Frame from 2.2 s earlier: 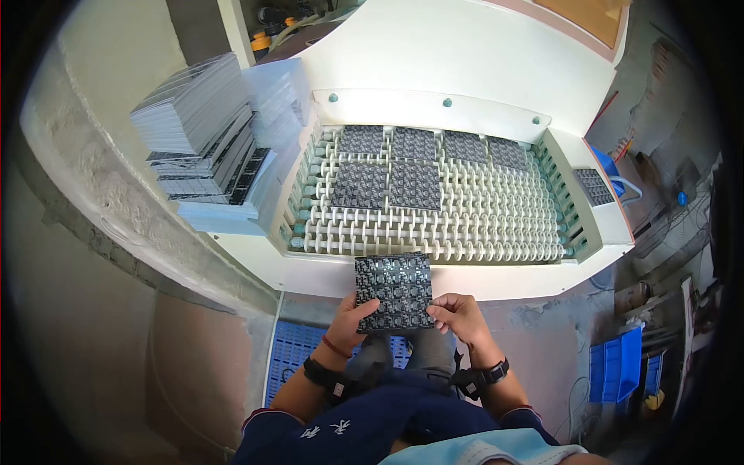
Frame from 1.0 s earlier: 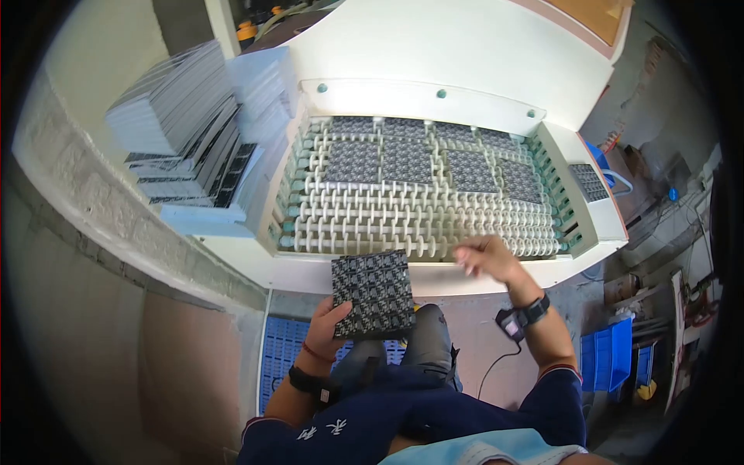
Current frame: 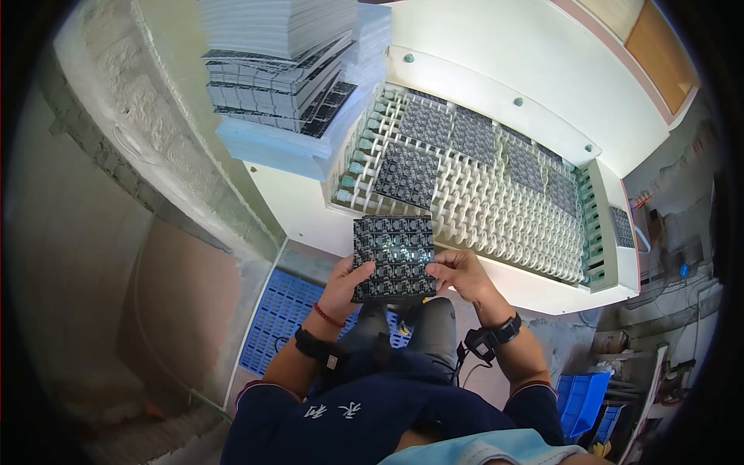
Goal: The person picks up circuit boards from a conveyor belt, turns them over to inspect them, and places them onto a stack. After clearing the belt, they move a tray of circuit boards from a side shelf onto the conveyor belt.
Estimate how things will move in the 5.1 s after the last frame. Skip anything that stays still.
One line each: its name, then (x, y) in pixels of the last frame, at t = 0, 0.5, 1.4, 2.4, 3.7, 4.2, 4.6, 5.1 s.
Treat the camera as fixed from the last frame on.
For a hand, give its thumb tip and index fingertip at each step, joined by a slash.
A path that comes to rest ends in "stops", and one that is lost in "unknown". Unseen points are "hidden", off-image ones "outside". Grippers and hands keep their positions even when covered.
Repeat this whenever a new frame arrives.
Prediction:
stack of black circuit boards: (393, 259) (389, 270) (407, 272) (391, 289) (419, 274) (417, 276) (430, 278) (428, 273)
black circuit board: hidden (479, 187) (497, 130) stops
black circuit board: hidden (496, 192) (540, 151) stops
black circuit board: hidden (503, 193) (579, 175) stops
black circuit board: hidden hidden hidden (421, 205) (469, 132) stops
black circuit board: hidden hidden hidden hidden (551, 220) (561, 176) stops
black circuit board: hidden hidden hidden hidden (547, 220) (582, 241) (598, 219) (598, 219)
black circuit board: hidden hidden hidden hidden hidden hidden (517, 266) (463, 271)
black circuit board: hidden hidden hidden hidden hidden hidden (516, 266) (474, 271)
left hand: (371, 265)/(382, 254) (368, 272)/(378, 264) (376, 279)/(388, 270) (356, 287)/(379, 281) (397, 273)/(409, 266) (381, 273)/(401, 267) (401, 277)/(417, 270) (402, 274)/(417, 268)
right hand: (430, 265)/(431, 268) (518, 203)/(516, 207) (503, 264)/(496, 265) (446, 224)/(443, 233) (553, 234)/(549, 243) (595, 254)/(591, 262) (511, 280)/(506, 284) (450, 300)/(448, 301)

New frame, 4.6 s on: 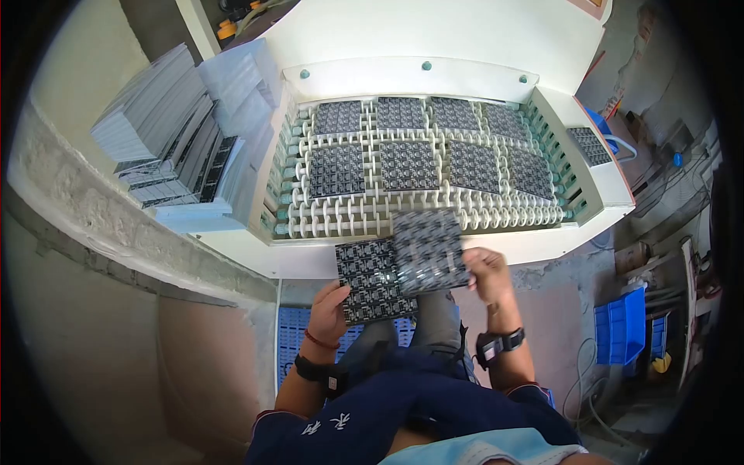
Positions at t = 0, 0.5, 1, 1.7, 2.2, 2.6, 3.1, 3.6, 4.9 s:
stack of black circuit boards: (372, 281) (370, 276) (336, 223) (341, 208) (340, 198) (335, 193) (321, 142) stops
stack of black circuit boards: (589, 145) (589, 145) (589, 145) (589, 145) (592, 143) (586, 141) (509, 150) (376, 262) (370, 277)
black circuit board: (429, 250) (361, 277) (401, 224) (410, 191) stops
black circuit board: (429, 250) (356, 278) (401, 221) (483, 189) stops
left hand: (346, 288)/(361, 277) (347, 285)/(361, 275) (316, 224)/(317, 217) (336, 219)/(325, 197) (324, 217)/(310, 198) (326, 219)/(310, 204) (371, 243)/(389, 228) (357, 268)/(373, 253) (351, 284)/(359, 271)
right hand: (469, 252)/(466, 258) (410, 293)/(409, 295) (439, 234)/(437, 240) (552, 212)/(557, 213) (576, 151)/(583, 141) (585, 152)/(585, 150) (529, 181)/(533, 165) (402, 302)/(407, 276) (429, 276)/(428, 276)

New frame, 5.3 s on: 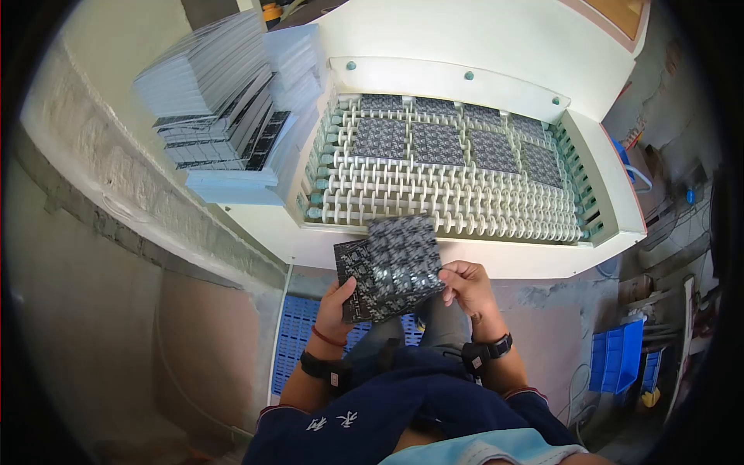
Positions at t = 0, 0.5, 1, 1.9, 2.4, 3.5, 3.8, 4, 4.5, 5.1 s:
stack of black circuit boards: (374, 282) (355, 278) (362, 273) (387, 258) (375, 264) (360, 276) (361, 273) (366, 275) (372, 259) (362, 263)
black circuit board: (405, 256) (393, 189) (388, 124) stops
black circuit board: hidden hidden (352, 259) (444, 130) stops
black circuit board: hidden hidden hidden (400, 243) (508, 175) (506, 159) (500, 151) (491, 148) (483, 123) (483, 123)
black circuit board: hidden hidden hidden (402, 227) (521, 175) (530, 141) stops
left hand: (353, 279)/(367, 268) (325, 285)/(338, 273) (334, 277)/(347, 269) (361, 265)/(372, 257) (355, 269)/(367, 261) (328, 293)/(343, 269) (330, 291)/(346, 270) (337, 291)/(351, 272) (349, 274)/(358, 259) (345, 269)/(353, 257)
right hand: (440, 274)/(439, 278) (440, 211)/(435, 215) (411, 268)/(411, 271) (441, 252)/(440, 257) (546, 191)/(545, 199) (404, 223)/(404, 227) (489, 164)/(496, 155) (487, 168)/(490, 156) (441, 228)/(444, 226) (490, 196)/(489, 203)

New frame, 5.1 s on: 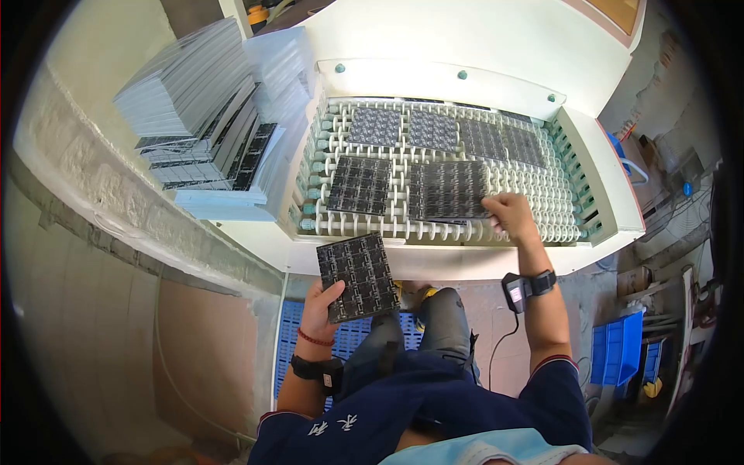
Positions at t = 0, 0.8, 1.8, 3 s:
stack of black circuit boards: (358, 277) (388, 267) (363, 217) (351, 210)
black circuit board: (432, 192) (436, 171) stops
black circuit board: (453, 189) (496, 176) stops
black circuit board: (458, 189) (544, 182) stops
black circuit board: hidden hidden (465, 228) (500, 220)
left hand: (340, 283)/(348, 270) (361, 282)/(375, 269) (353, 222)/(335, 202) (141, 215)/(136, 179)
right hand: (486, 202)/(486, 208) (474, 258)/(471, 260) (498, 242)/(497, 250) (515, 185)/(505, 181)

